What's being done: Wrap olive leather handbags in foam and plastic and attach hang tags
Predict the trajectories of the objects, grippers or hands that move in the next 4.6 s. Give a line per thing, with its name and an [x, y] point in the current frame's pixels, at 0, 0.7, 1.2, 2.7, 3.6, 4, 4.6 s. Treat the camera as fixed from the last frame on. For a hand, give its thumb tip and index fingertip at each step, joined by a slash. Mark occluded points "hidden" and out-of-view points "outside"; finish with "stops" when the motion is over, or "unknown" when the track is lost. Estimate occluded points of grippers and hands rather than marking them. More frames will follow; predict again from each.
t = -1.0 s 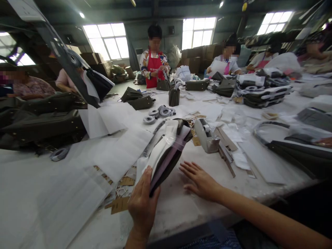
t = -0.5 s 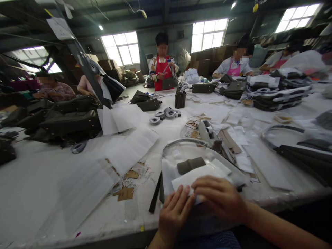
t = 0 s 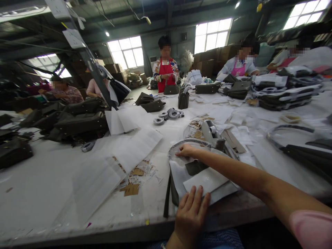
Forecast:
left hand: [203, 206]/[210, 195] [201, 203]/[205, 195] [198, 203]/[202, 192] [193, 198]/[199, 189] [193, 199]/[199, 188] [191, 199]/[198, 188] [194, 203]/[198, 194]
right hand: [175, 151]/[177, 153] [198, 184]/[193, 185] [217, 214]/[209, 210] [181, 166]/[183, 169] [207, 225]/[198, 221] outside/[209, 245] [199, 183]/[193, 185]

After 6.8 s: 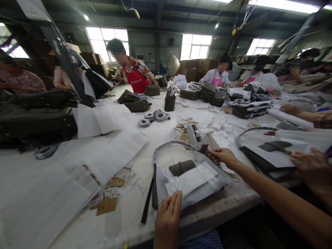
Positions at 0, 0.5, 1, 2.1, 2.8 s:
piece of clear tape: [206, 151] [201, 176] [175, 187] [175, 185] [173, 183]
left hand: [172, 207]/[182, 192] [173, 206]/[181, 191] [179, 208]/[181, 197] [180, 203]/[182, 198] [180, 204]/[182, 199]
right hand: [207, 152]/[209, 156] [208, 176]/[205, 179] [177, 186]/[177, 185] [171, 181]/[171, 173] [167, 178]/[167, 171]

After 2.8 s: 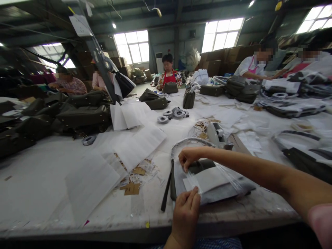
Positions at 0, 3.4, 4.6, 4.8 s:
olive handbag wrapped in white foam: [209, 180] [191, 170] [201, 171] [205, 164]
coiled strap in plastic wrap: hidden hidden [187, 133] [193, 137]
left hand: [198, 200]/[200, 196] [180, 137]/[183, 151] [186, 132]/[182, 131] [193, 137]/[186, 134]

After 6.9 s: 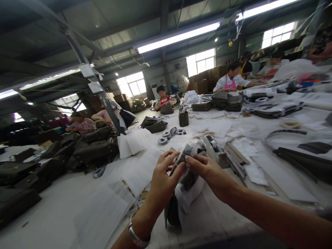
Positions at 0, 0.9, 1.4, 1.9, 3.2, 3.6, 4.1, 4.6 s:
olive handbag wrapped in white foam: [184, 188] [190, 182] [188, 186] [189, 188] [190, 178] [189, 178] [190, 181] [188, 186]
coiled strap in plastic wrap: [183, 158] [187, 157] [185, 160] [187, 161] [175, 158] [176, 158] [176, 157] [184, 158]
narrow paper strip: [182, 159] [185, 164] [183, 165] [184, 171] [174, 160] [175, 159] [176, 159] [182, 162]
piece of clear tape: hidden hidden hidden hidden hidden [221, 155] [226, 164] [188, 166]
left hand: [184, 164]/[179, 152] [186, 165]/[186, 155] [182, 165]/[183, 170] [180, 173]/[185, 161] [176, 156]/[169, 153] [177, 156]/[169, 153] [176, 158]/[171, 154] [183, 165]/[177, 158]
right hand: [187, 157]/[182, 162] [189, 163]/[183, 161] [186, 165]/[183, 168] [184, 166]/[184, 170] unknown

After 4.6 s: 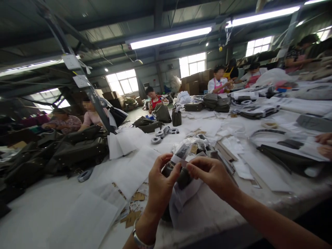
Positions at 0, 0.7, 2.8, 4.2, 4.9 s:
coiled strap in plastic wrap: [178, 156] [183, 158] [189, 153] stops
narrow paper strip: [177, 160] [181, 163] [186, 159] stops
left hand: [179, 163]/[173, 156] [183, 167]/[177, 160] [153, 181]/[151, 180] [154, 187]/[152, 185] [141, 166]/[141, 167]
right hand: [187, 167]/[187, 169] [188, 166]/[182, 162] unknown

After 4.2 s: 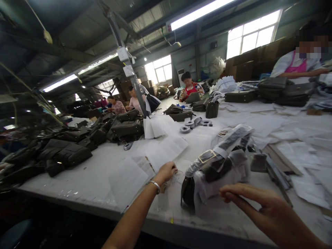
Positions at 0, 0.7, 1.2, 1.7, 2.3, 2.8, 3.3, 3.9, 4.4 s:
brown hang tag with string: hidden [166, 159] [184, 152] [218, 146] [242, 149] [264, 165] hidden hidden hidden
left hand: [178, 170]/[176, 167] [170, 148]/[169, 149] [178, 121]/[175, 124] [208, 103]/[201, 109] [261, 90]/[258, 91] [270, 106]/[282, 101] [197, 155]/[198, 154] [198, 168]/[197, 169] [183, 155]/[186, 155]
right hand: [226, 195]/[219, 192] [218, 183]/[212, 179] [182, 143]/[184, 137] [227, 124]/[224, 129] [258, 137]/[238, 131] [272, 145]/[256, 127] [216, 177]/[212, 183] [204, 173]/[201, 168] [221, 187]/[215, 181]

